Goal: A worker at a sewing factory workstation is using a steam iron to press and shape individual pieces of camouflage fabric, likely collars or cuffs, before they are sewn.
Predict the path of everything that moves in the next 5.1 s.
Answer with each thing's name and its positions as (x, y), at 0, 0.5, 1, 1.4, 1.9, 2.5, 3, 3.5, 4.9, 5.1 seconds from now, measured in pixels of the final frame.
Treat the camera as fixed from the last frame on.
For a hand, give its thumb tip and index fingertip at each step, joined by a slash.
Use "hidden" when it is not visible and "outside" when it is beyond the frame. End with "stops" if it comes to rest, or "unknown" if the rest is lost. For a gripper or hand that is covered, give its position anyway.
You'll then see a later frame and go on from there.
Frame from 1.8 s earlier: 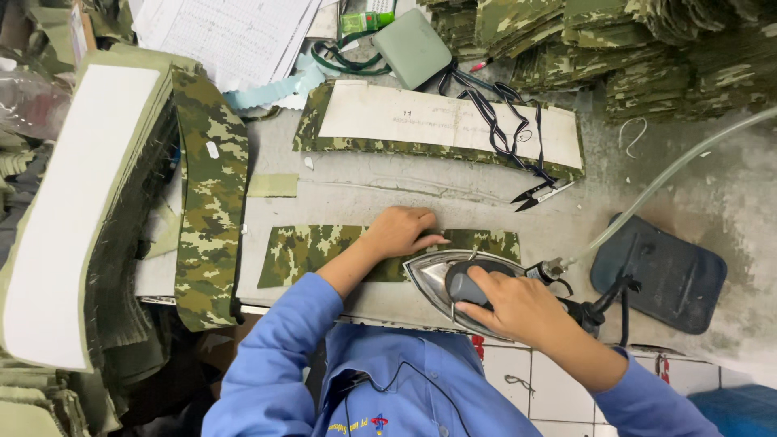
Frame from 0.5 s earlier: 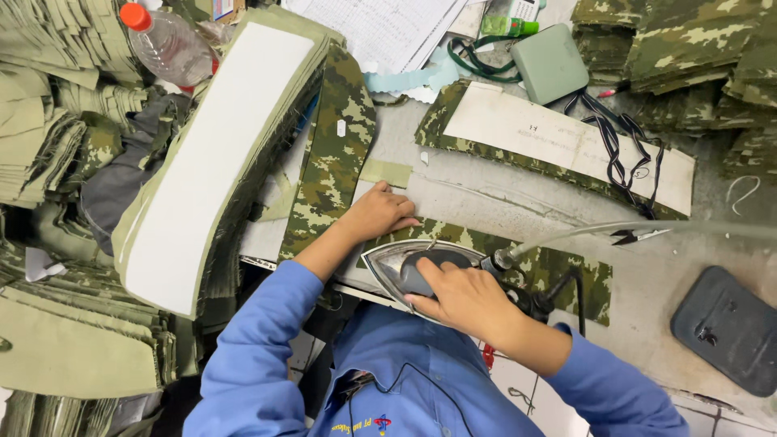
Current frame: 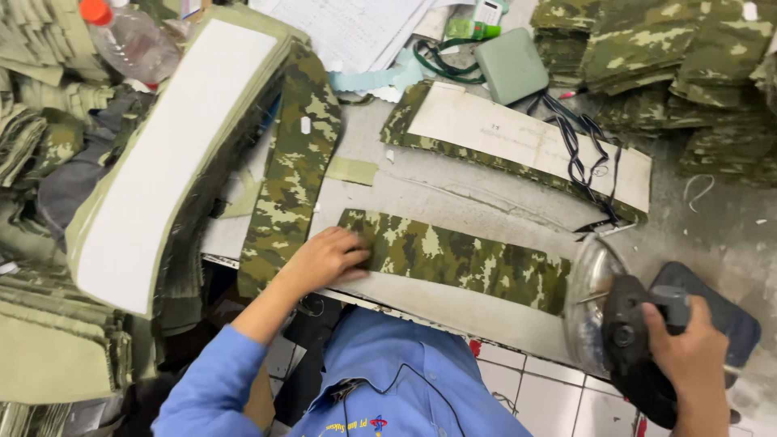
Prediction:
steam iron: (619, 328) (751, 320) stops
camouflage collar piece: (455, 259) (460, 261) (504, 183) (510, 154) stops
camouflage collar piece: (291, 176) (291, 176) (291, 176) (279, 189) (409, 290) (468, 277) (447, 263) (460, 264) (454, 262) (451, 262)
left hand: (371, 278)/(368, 261) (357, 253)/(359, 240) (385, 128)/(355, 95) (315, 134)/(271, 132) (466, 289)/(443, 278) (342, 209)/(342, 212) (481, 293)/(491, 255) (482, 289)/(507, 273) (471, 287)/(503, 274) (471, 287)/(504, 274)
right hand: (646, 314)/(673, 310) (562, 328)/(573, 292) (621, 213)/(661, 196) (508, 252)/(507, 238) (524, 269)/(521, 252) (608, 283)/(599, 291) (574, 276)/(582, 280) (532, 306)/(516, 287) (517, 330)/(534, 289) (523, 333)/(563, 293)

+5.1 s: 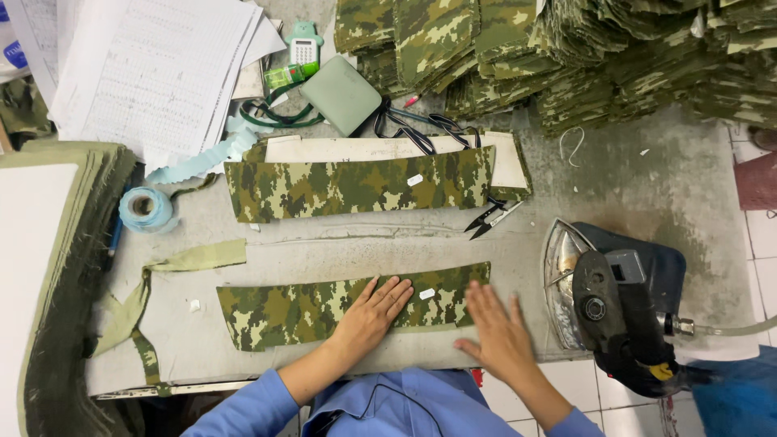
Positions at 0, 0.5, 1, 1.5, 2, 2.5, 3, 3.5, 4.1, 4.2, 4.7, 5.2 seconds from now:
steam iron: (601, 303) (594, 301) (503, 331) (438, 307) (367, 309) (311, 314) (296, 317) (202, 309) (362, 296) (416, 302) (592, 295) (595, 301)
camouflage collar piece: (352, 308) (357, 306) (343, 307) (349, 301) (321, 301) (330, 306) (304, 301) (304, 311) (304, 311) (304, 311) (347, 312) (325, 319)
left hand: (389, 319)/(414, 296) (387, 321)/(414, 299) (393, 321)/(416, 299) (361, 336)/(363, 335) (299, 332)/(302, 333) (261, 348)/(262, 308) (256, 337)/(257, 337) (205, 367)/(188, 365) (248, 350)/(238, 331) (250, 337)/(243, 327) (319, 294)/(314, 287) (291, 355)/(303, 345)
right hand: (452, 347)/(471, 297) (592, 302)/(616, 293) (512, 330)/(532, 304) (459, 320)/(473, 287) (394, 327)/(411, 291) (349, 320)/(363, 289) (322, 335)/(336, 297) (220, 348)/(216, 311) (367, 286)/(382, 254) (422, 287)/(439, 259) (610, 276)/(649, 256) (476, 326)/(465, 309)

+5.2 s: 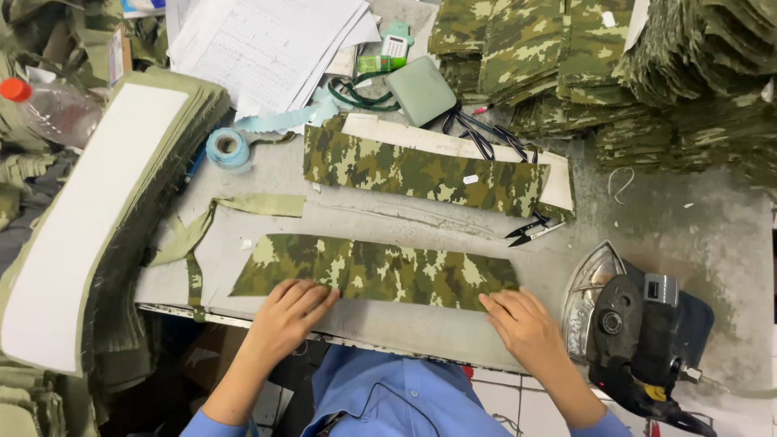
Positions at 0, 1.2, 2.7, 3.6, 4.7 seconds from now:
steam iron: (619, 325) (485, 328) (333, 304) (648, 349) (648, 349)
camouflage collar piece: (425, 174) (425, 174) (425, 174) (425, 174) (509, 278)
camouflage collar piece: (376, 271) (381, 266) (334, 257) (396, 270) (560, 291)
left hand: (324, 307)/(337, 300) (459, 266)/(443, 257) (331, 251)/(318, 242) (273, 268)/(265, 253) (468, 275)/(439, 253)
right hand: (495, 328)/(489, 310) (478, 360)/(476, 321) (323, 346)/(328, 308) (511, 320)/(511, 287) (628, 339)/(715, 345)

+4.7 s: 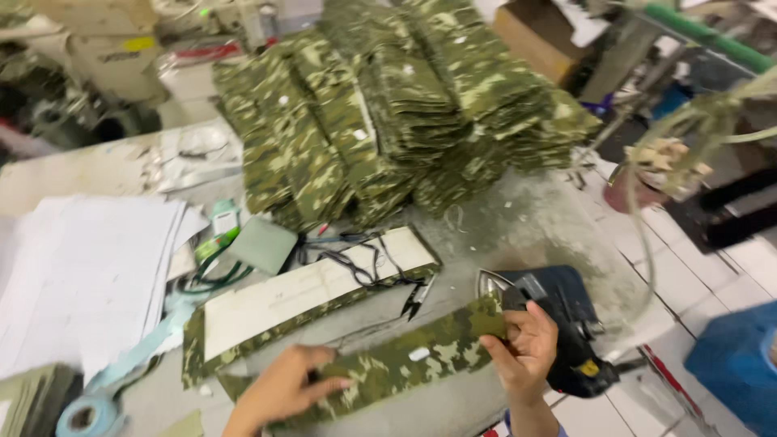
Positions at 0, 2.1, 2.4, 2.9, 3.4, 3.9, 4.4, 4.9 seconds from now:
steam iron: (561, 340) (561, 340) (561, 340) (561, 340) (498, 312) (521, 306) (450, 353) (450, 353)
camouflage panel with white interfacing: outside outside outside outside outside outside outside (348, 429)
left hand: (355, 388)/(322, 387) outside outside outside outside outside outside outside

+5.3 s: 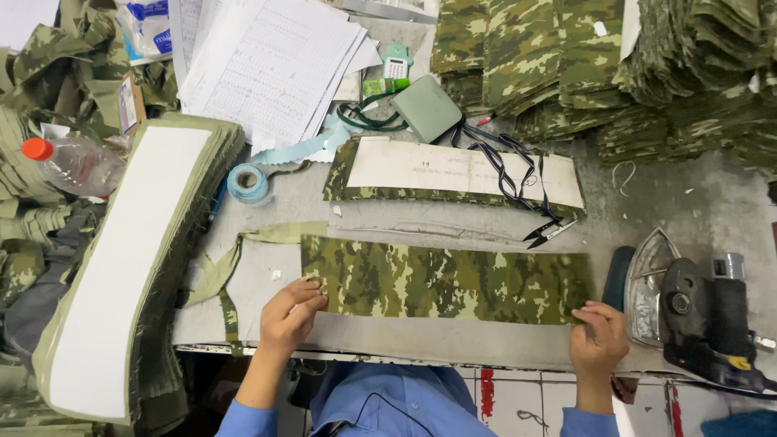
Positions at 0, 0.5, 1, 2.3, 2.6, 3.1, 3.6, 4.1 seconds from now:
camouflage panel with white interfacing: (447, 283) (438, 308) (413, 313) stops
cream cardboard collar template: (461, 170) (461, 170) (466, 173) (445, 255) (440, 261) (427, 265) stops
light blue scalloped sticker strip: (301, 151) (301, 151) (301, 151) (301, 151) (301, 151) (301, 151) (306, 136) (297, 184)
left hand: (320, 304)/(324, 303) (324, 286)/(324, 277) (371, 194)/(350, 178) (331, 273)/(324, 266) (296, 250)/(285, 237) (261, 200)/(238, 181) (269, 143)/(271, 138) (254, 168)/(261, 155)
right hand: (584, 325)/(572, 320) (566, 313)/(575, 305) (514, 227)/(532, 211) (568, 245)/(570, 242) (491, 256)/(496, 246) (374, 296)/(367, 290) (415, 241)/(409, 235) (500, 141)/(497, 133)

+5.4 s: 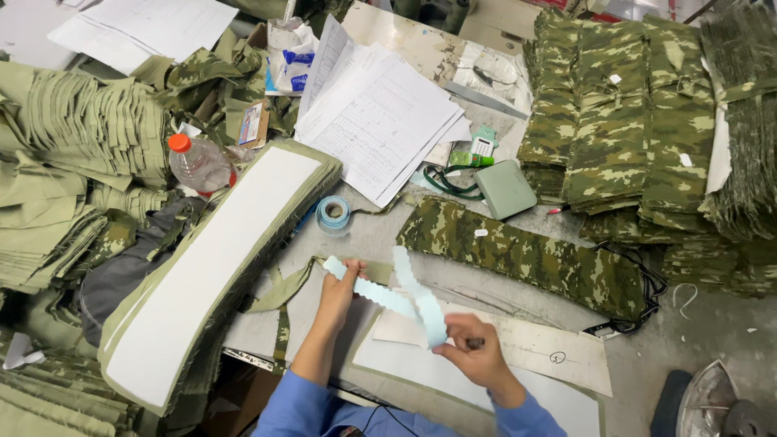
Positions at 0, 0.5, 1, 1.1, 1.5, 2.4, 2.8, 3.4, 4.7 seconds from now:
cream cardboard collar template: (498, 340) (498, 340) (498, 340) (498, 340) (498, 340) (498, 340) (494, 337) (505, 338) (500, 391)
light blue scalloped sticker strip: (407, 301) (455, 345) (463, 362) (456, 354) (443, 323) (325, 285) (330, 290) stops
dark teal pencil: (471, 344) (489, 402) (563, 404) (562, 394) (515, 334) (388, 217) stops
left hand: (358, 269)/(367, 275) (423, 333)/(418, 303) (409, 321)/(410, 314) (397, 319)/(399, 309) (332, 348)/(339, 349) (242, 387)/(267, 377) (382, 331)/(378, 316) (391, 308)/(388, 304) (374, 345)/(367, 342)
right hand: (436, 352)/(446, 324) (485, 407)/(478, 405) (548, 423)/(550, 418) (547, 402)/(552, 400) (542, 315)/(536, 305) (399, 240)/(404, 205) (579, 368)/(614, 360) (604, 370)/(617, 368) (616, 407)/(605, 394)

